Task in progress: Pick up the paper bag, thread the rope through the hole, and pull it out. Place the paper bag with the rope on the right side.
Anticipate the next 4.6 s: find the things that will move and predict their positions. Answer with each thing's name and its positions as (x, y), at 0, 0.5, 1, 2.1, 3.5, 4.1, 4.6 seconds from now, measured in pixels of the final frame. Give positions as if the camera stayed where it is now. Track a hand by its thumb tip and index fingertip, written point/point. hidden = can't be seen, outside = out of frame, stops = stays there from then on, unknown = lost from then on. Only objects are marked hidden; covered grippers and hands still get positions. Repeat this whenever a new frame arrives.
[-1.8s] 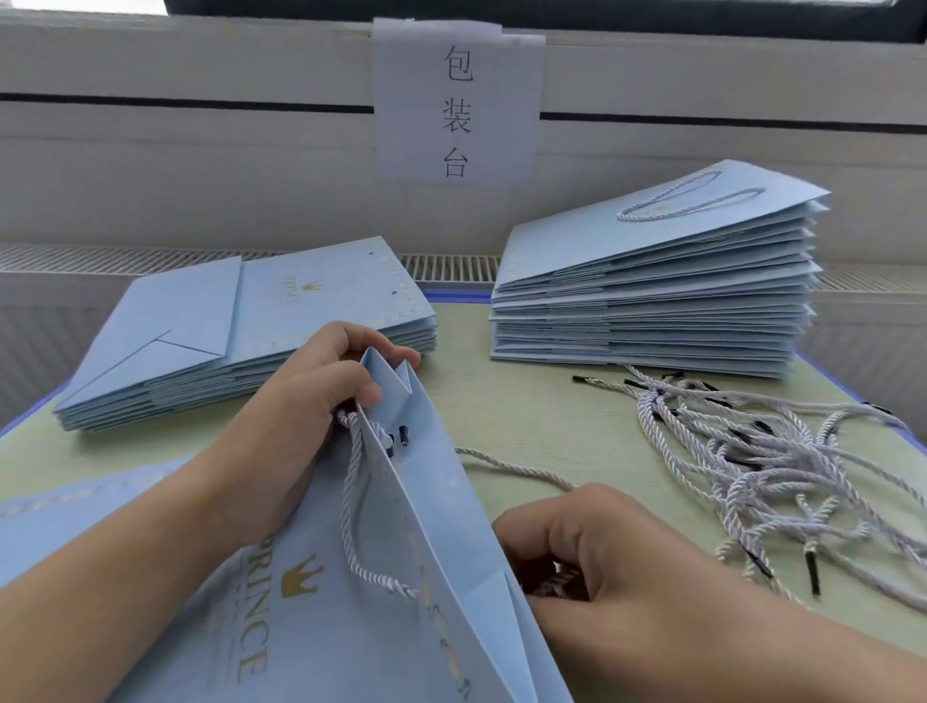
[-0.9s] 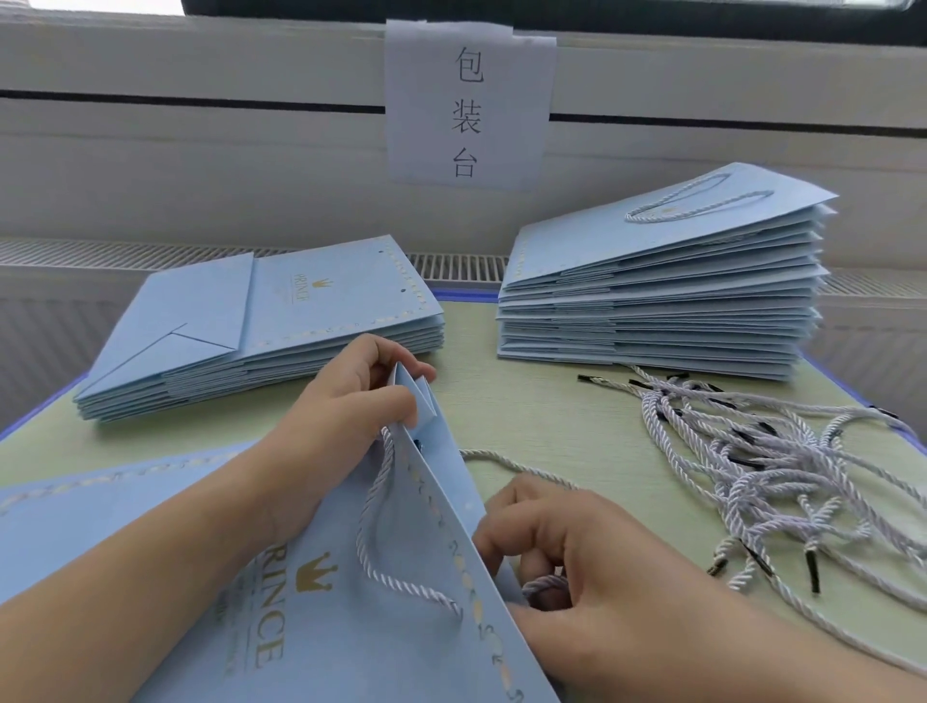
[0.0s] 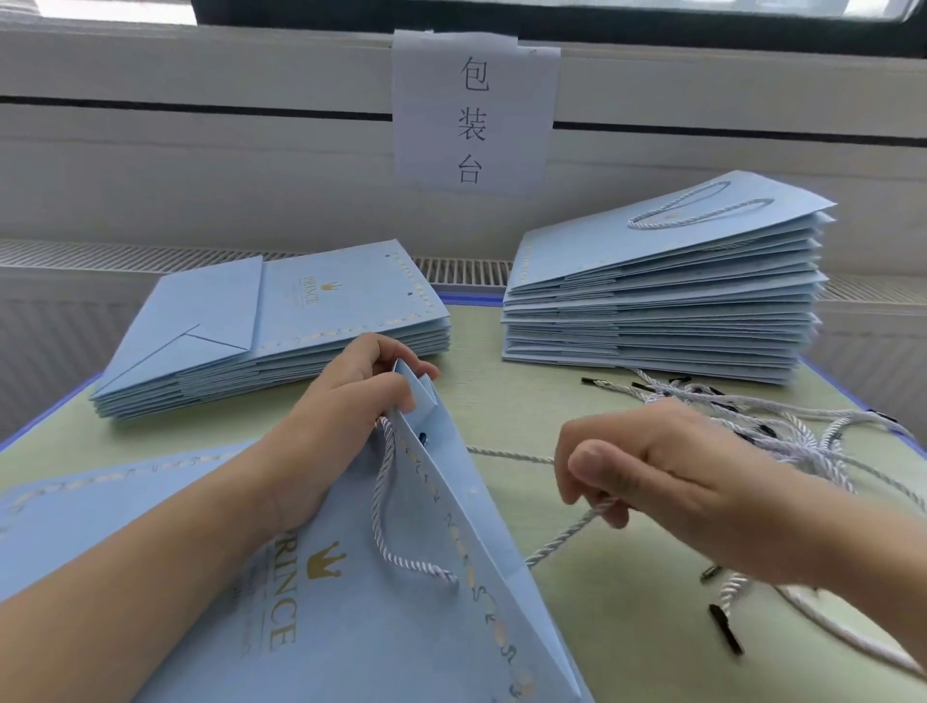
light blue paper bag: (311, 573) (268, 553) (443, 536) (474, 578) (550, 568) (623, 67) (636, 221)
white twisted rope with black tips: (601, 500) (597, 452) hidden hidden hidden hidden hidden
left hand: (405, 410)/(429, 373) (411, 336)/(411, 365) (358, 274)/(353, 295) (447, 423)/(414, 367) (503, 415)/(470, 435) (519, 141)/(453, 114) (547, 261)/(513, 256)
right hand: (579, 450)/(562, 493) (570, 393)/(581, 425) (753, 212)/(643, 238) (467, 410)/(492, 360) (610, 333)/(644, 346) (788, 25)/(801, 60) (761, 189)/(776, 189)

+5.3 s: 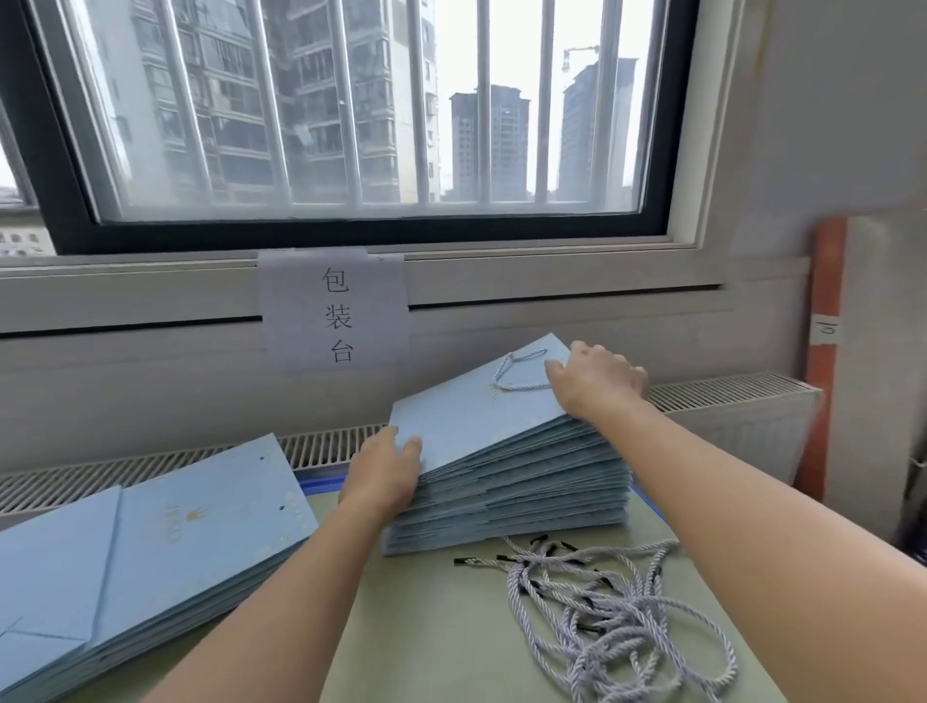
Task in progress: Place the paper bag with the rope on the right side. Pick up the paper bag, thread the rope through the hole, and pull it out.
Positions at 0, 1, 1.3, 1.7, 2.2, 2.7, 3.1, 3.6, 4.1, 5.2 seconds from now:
light blue paper bag: (130, 551) (227, 676) outside outside outside outside outside outside outside outside
white twisted rope with black tips: hidden hidden hidden hidden (534, 612) (502, 628) (490, 652) (473, 662) (474, 657) (480, 618)
left hand: (413, 433)/(393, 423) outside/(295, 699) (348, 621)/(303, 550) (385, 642)/(346, 607) outside/(344, 666) outside/(341, 656) outside/(330, 673) outside/(336, 655) (289, 702)/(333, 627) outside/(327, 639)
right hand: (557, 352)/(580, 352) (365, 575)/(345, 597) outside (412, 702)/outside (496, 526)/(494, 541) (366, 686)/outside outside outside outside outside

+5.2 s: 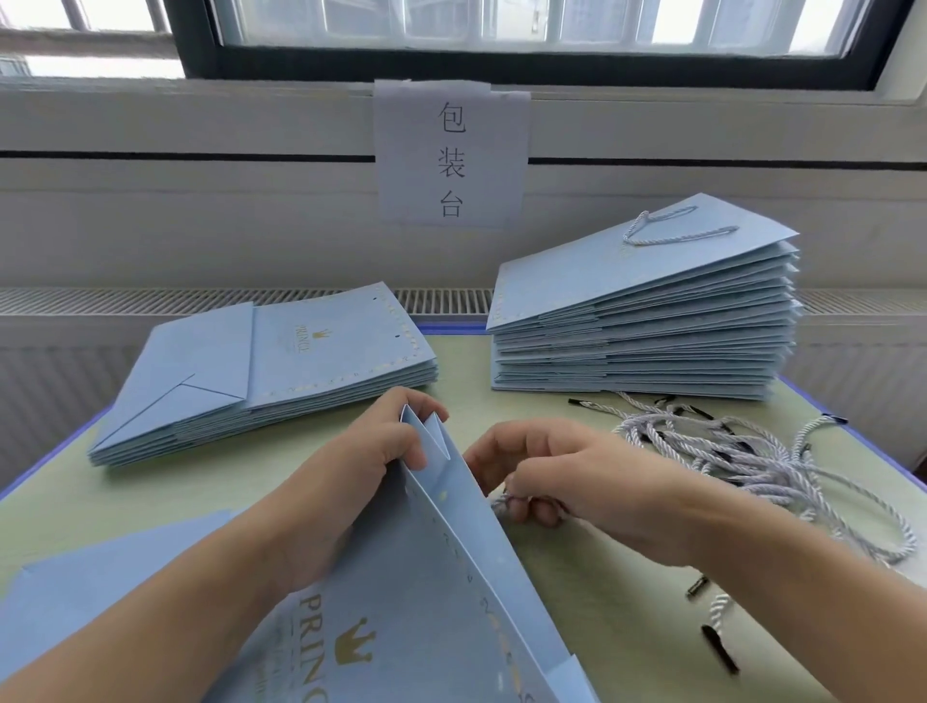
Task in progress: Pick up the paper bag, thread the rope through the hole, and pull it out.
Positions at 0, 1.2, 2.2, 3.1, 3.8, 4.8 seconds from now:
white twisted rope with black tips: (623, 432) (611, 433) (604, 440) stops
right hand: (506, 492)/(454, 491) (463, 493)/(449, 520) (458, 482)/(451, 499) (435, 490)/(443, 494) (449, 475)/(450, 459) (428, 485)/(420, 473)

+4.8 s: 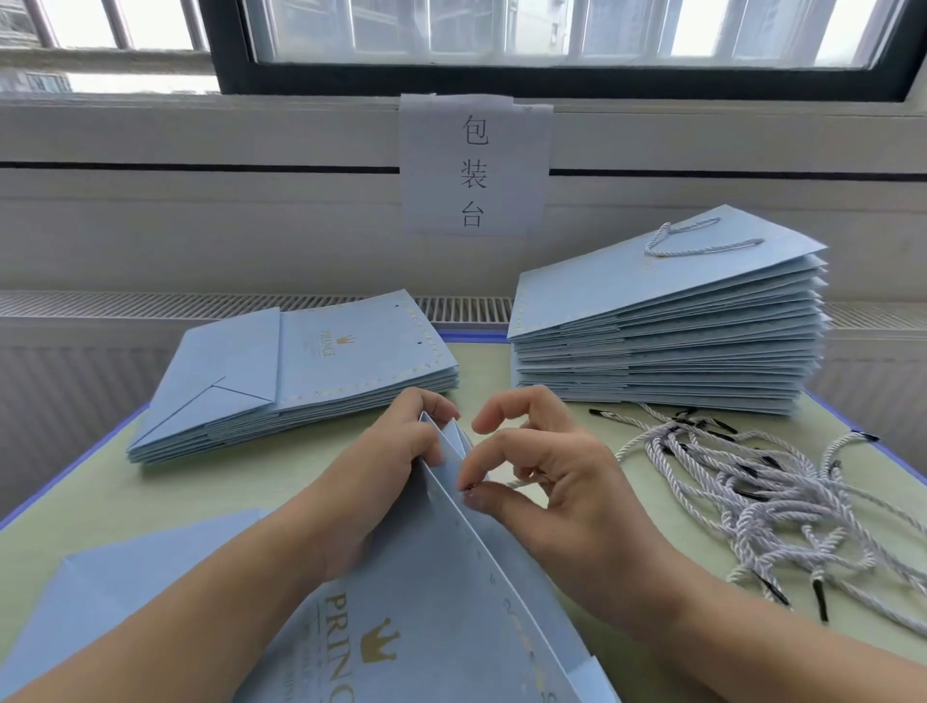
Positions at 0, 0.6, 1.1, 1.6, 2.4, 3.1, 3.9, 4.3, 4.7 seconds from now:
light blue paper bag: (319, 616) (329, 626) (326, 626) (337, 621) (340, 624) (339, 620) (331, 620) stops
white twisted rope with black tips: (626, 449) (650, 401) (660, 344) (688, 427) (601, 516) (573, 515) (566, 510) (535, 498) (642, 539)
left hand: (437, 468)/(472, 429) (442, 465)/(483, 436) (437, 471)/(479, 439) (434, 473)/(476, 433) (421, 464)/(462, 421) (418, 468)/(461, 423) (430, 467)/(467, 429) (434, 465)/(469, 433) (441, 463)/(471, 436)
right hand: (453, 491)/(446, 478) (686, 391)/(641, 385) (844, 182)/(799, 198) (878, 243)/(896, 338) (527, 652)/(526, 669) (522, 670)/(509, 651) (509, 650)/(507, 642) (515, 603)/(524, 586) (605, 465)/(628, 509)

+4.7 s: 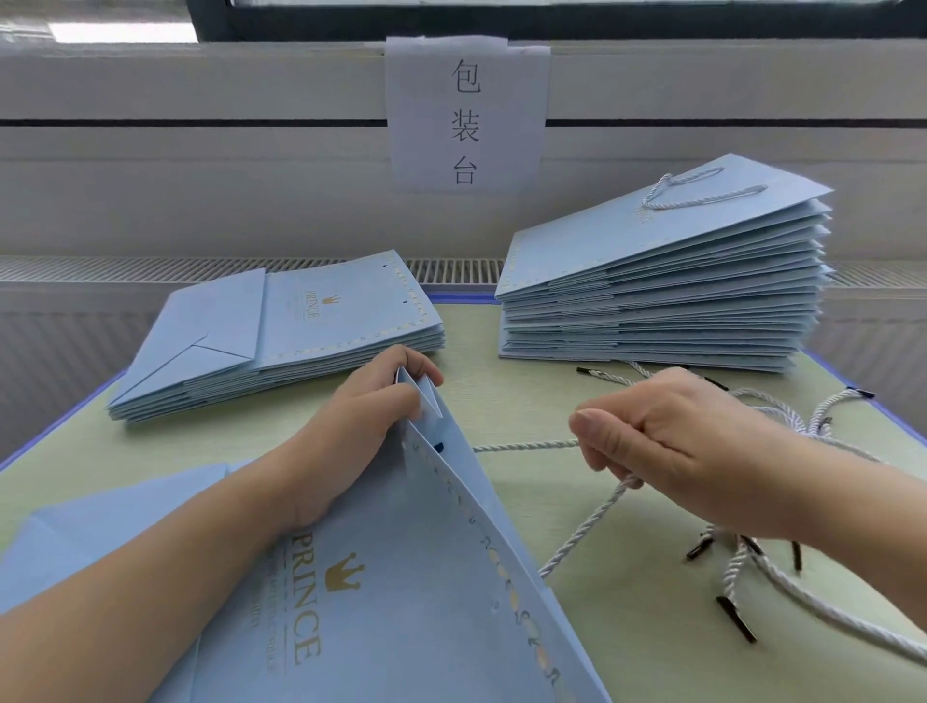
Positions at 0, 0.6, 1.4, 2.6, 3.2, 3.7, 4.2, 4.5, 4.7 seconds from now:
light blue paper bag: (304, 573) (331, 536) (344, 538) (355, 556) (338, 558) (337, 551) (328, 551) stops
white twisted rope with black tips: (616, 490) (637, 521) (546, 456) (430, 560) (405, 563) (396, 563) (385, 567) (370, 575) (371, 577)
white twisted rope with black tips: hidden hidden hidden (674, 401) (697, 384) (638, 467) (673, 438) (663, 434) (665, 431)
left hand: (417, 417)/(450, 392) (469, 292)/(453, 279) (379, 627)/(415, 632) (556, 420)/(535, 352) (530, 423)/(540, 365) (517, 412)/(521, 360) (506, 415)/(518, 357) (509, 423)/(521, 363) (509, 425)/(520, 364)
right hand: (577, 414)/(606, 462) (472, 399)/(448, 402) (664, 451)/(537, 426) (635, 339)/(628, 366) (668, 306)/(633, 232) (579, 407)/(536, 392) (675, 348)/(638, 344) (642, 336)/(624, 343) (613, 336)/(608, 345)

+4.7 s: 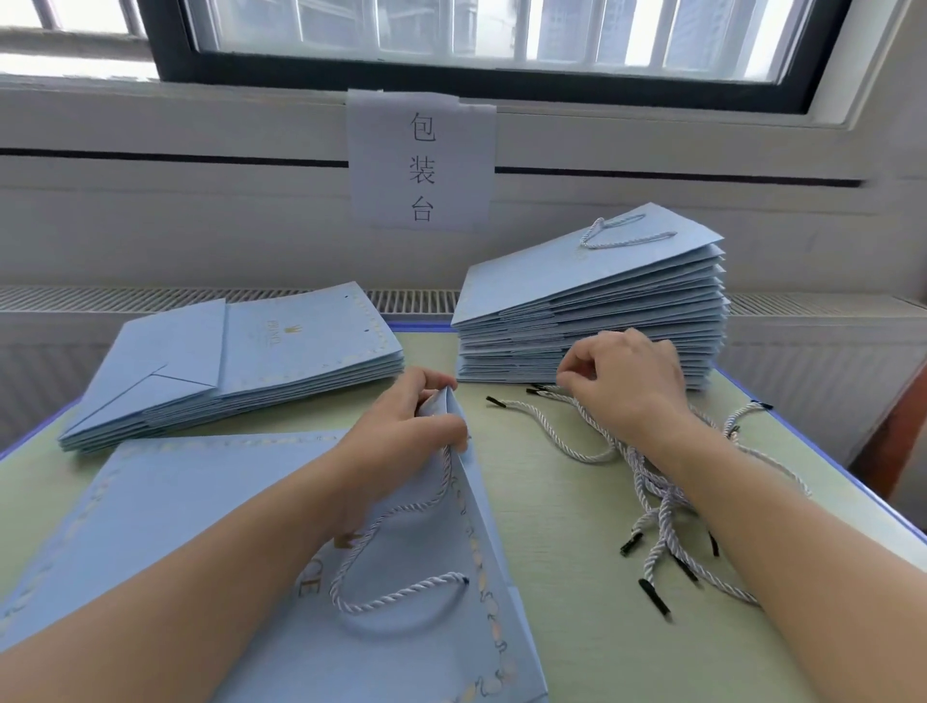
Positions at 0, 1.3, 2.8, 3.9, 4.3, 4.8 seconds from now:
light blue paper bag: (287, 573) (271, 571) (264, 571) (254, 570) (244, 570) (238, 573)
white twisted rope with black tips: (335, 591) (318, 593) (324, 596) (308, 580) stops
white twisted rope with black tips: (601, 442) (585, 430) (575, 436) (600, 328) (612, 338) (460, 447)
left hand: (463, 440)/(472, 385) (421, 433)/(447, 374) (408, 393)/(433, 376) (390, 384)/(405, 376) (388, 389)/(400, 377) (373, 387)/(392, 369)
right hand: (554, 359)/(550, 368) (442, 437)/(439, 448) (426, 443)/(419, 446) (690, 277)/(661, 269) (678, 246)/(656, 263) (470, 501)/(455, 520)

